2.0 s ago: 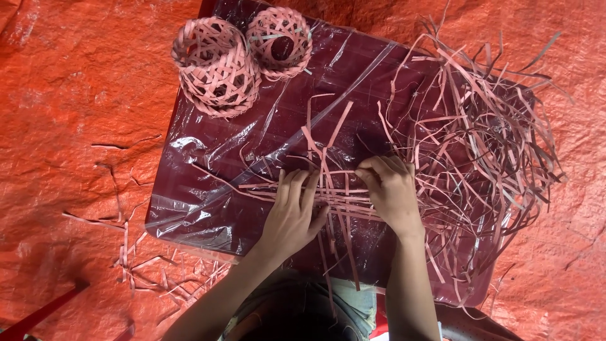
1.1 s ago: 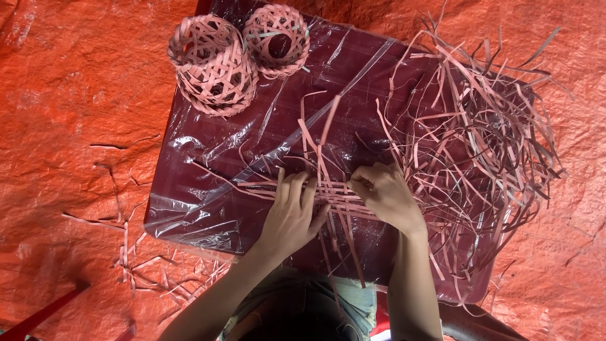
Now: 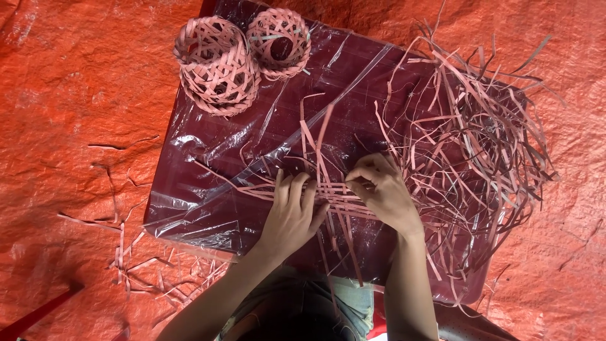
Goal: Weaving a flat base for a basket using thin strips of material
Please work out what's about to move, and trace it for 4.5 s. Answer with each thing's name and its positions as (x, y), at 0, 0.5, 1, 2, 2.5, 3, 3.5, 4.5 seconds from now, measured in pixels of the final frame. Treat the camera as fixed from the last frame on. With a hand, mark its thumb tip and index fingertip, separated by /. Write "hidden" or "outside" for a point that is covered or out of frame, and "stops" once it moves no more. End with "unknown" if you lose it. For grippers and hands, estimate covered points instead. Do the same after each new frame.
right hand: (350, 185)/(346, 180) (339, 177)/(341, 174) (329, 177)/(333, 175) (333, 194)/(332, 183) (335, 192)/(333, 187) (337, 197)/(335, 188) (340, 201)/(336, 190) (341, 202)/(338, 191)

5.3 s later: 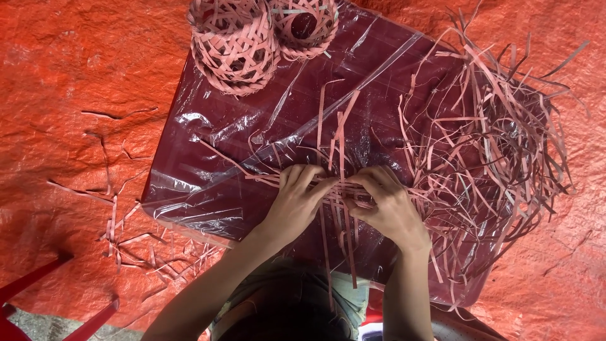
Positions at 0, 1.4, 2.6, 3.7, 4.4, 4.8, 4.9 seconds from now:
left hand: (324, 191)/(333, 184) (323, 199)/(333, 184) (324, 203)/(331, 185) (319, 194)/(334, 175) (325, 192)/(334, 174) (333, 198)/(333, 179) (334, 199)/(335, 178)
right hand: (348, 202)/(348, 184) (348, 203)/(350, 184) (352, 207)/(351, 182) (348, 201)/(350, 185) (357, 188)/(351, 181) (349, 196)/(348, 182) (350, 195)/(348, 181)

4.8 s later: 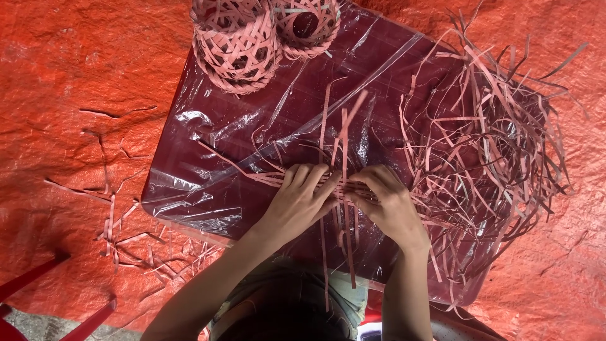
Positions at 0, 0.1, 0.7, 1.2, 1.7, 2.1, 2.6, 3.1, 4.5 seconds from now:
partly woven base of pink strips: (342, 190) (342, 190) (341, 190) (342, 196) (342, 197) (340, 190) (341, 190) (341, 186) (333, 205)
left hand: (333, 199)/(334, 179) (334, 199)/(335, 179) (334, 198)/(335, 179) (336, 210)/(337, 184) (325, 202)/(341, 179) (325, 197)/(334, 183) (330, 195)/(338, 184) (328, 193)/(334, 182) (313, 212)/(333, 190)
right hand: (349, 196)/(349, 182) (350, 196)/(349, 182) (349, 193)/(349, 183) (353, 204)/(353, 193) (363, 211)/(359, 198) (356, 207)/(354, 198) (357, 203)/(356, 198) (357, 204)/(357, 203) (351, 212)/(345, 200)

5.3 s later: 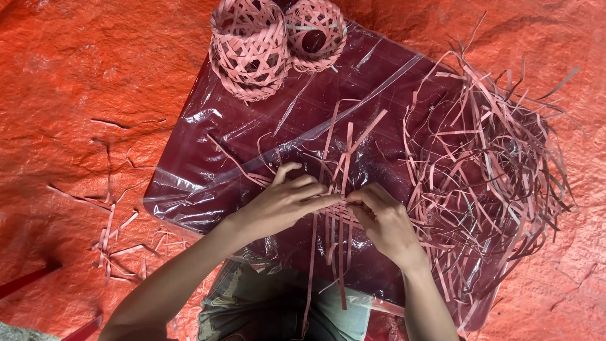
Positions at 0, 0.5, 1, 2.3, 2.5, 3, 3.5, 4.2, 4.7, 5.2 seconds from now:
partly woven base of pink strips: (338, 209) (339, 208) (338, 208) (343, 210) (342, 209) (346, 216) (346, 219) (345, 217) stops
left hand: (310, 209)/(334, 198) (317, 213)/(325, 202) (313, 210)/(316, 208) (338, 181)/(337, 146) (337, 182)/(341, 149) (342, 193)/(346, 181) (338, 190)/(338, 177) (333, 199)/(336, 189) (330, 195)/(324, 145) (331, 194)/(339, 181)
right hand: (355, 209)/(346, 201) (347, 224)/(346, 201) (344, 223)/(346, 201) (357, 219)/(355, 199) (359, 204)/(359, 190) (354, 197)/(355, 183) (367, 186)/(355, 196) (339, 200)/(337, 182) (337, 206)/(342, 200) (340, 203)/(342, 198)

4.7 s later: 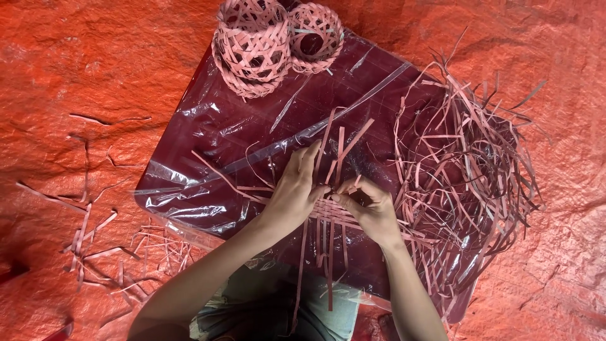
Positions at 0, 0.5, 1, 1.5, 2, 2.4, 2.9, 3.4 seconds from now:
left hand: (323, 190)/(319, 140) (323, 189)/(331, 176) (333, 199)/(355, 188) (340, 186)/(343, 186) (341, 185)/(345, 183) (339, 185)/(344, 183) (332, 186)/(347, 185) (327, 194)/(351, 186)
right hand: (330, 199)/(334, 193) (332, 198)/(335, 192) (342, 198)/(341, 192) (417, 177)/(432, 171) (430, 180)/(433, 179) (431, 160)/(433, 158) (409, 146)/(417, 145) (560, 138)/(561, 141)

